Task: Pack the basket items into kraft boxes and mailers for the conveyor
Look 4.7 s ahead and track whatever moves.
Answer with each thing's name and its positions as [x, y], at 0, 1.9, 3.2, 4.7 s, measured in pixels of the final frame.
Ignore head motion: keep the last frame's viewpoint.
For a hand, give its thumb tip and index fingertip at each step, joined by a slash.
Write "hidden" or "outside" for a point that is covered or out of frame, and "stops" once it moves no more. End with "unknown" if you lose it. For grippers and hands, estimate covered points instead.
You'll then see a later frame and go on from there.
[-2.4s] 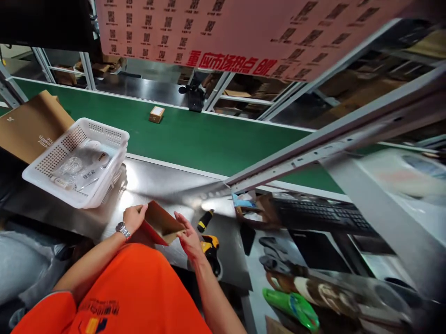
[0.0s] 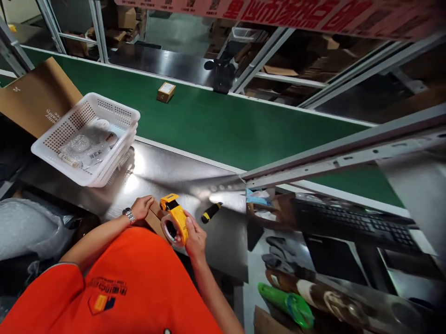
small kraft box: [155, 218] [155, 220] [169, 210] [175, 197]
yellow tape dispenser: [174, 221] [177, 233] [205, 235] [205, 235]
left hand: [154, 199]/[156, 207] [154, 226]/[164, 213] [149, 222]/[149, 193] [126, 208]/[132, 201]
right hand: [186, 217]/[180, 210] [177, 243]/[175, 223] [195, 211]/[184, 208] [101, 148]/[100, 152]

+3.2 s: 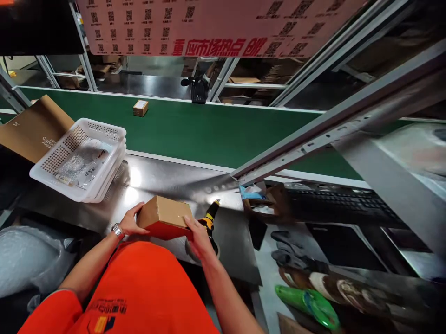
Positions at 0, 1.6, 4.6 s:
small kraft box: [166, 218] [173, 204] [173, 204]
white flat packet: hidden [87, 167] [139, 219]
bubble wrap sheet: hidden [133, 216] [132, 229]
left hand: [148, 233]/[145, 204] [124, 221]/[130, 214] [128, 200]/[134, 211]
right hand: [188, 214]/[179, 214] [95, 166]/[95, 169] [141, 227]/[140, 210]

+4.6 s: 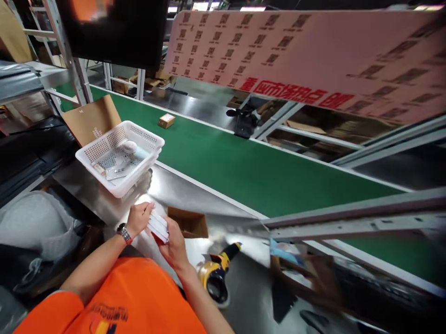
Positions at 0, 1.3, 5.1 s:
white flat packet: [157, 225] [145, 217] [179, 225]
bubble wrap sheet: [148, 232] [143, 218] hidden
left hand: [153, 204]/[154, 215] [145, 207]/[142, 218] unknown
right hand: [157, 233]/[160, 217] [147, 211]/[144, 212] [190, 228]/[185, 227]

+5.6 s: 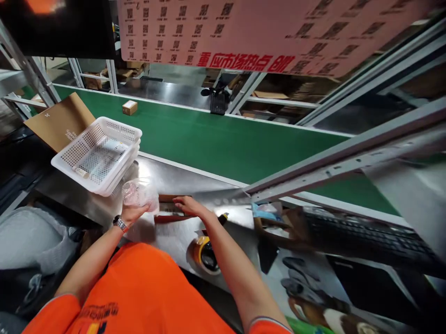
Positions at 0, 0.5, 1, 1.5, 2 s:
small kraft box: [173, 209] [185, 210] [181, 210] [177, 211] [174, 207]
round item in clear bag: [139, 196] [176, 203] [166, 209] stops
small beige packaged item: [82, 173] [82, 173] [82, 173] [85, 164] [101, 151]
left hand: [146, 204]/[138, 188] [175, 210]/[169, 200] [164, 214]/[166, 202] [88, 163]/[85, 165] [103, 153]/[98, 157]
right hand: [173, 207]/[170, 204] [183, 206]/[182, 196] [172, 211]/[168, 209] [172, 214]/[170, 211] [189, 206]/[189, 205]

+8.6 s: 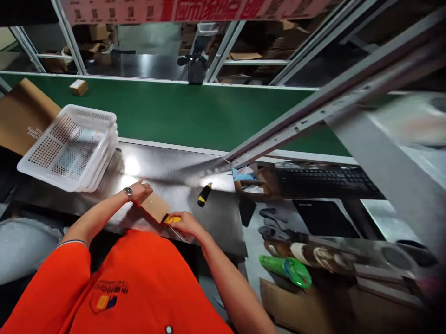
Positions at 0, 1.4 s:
small kraft box: [155, 206] [161, 198]
yellow tape dispenser: [178, 226] [201, 213]
right hand: [172, 224]/[169, 220] [164, 200]/[167, 198]

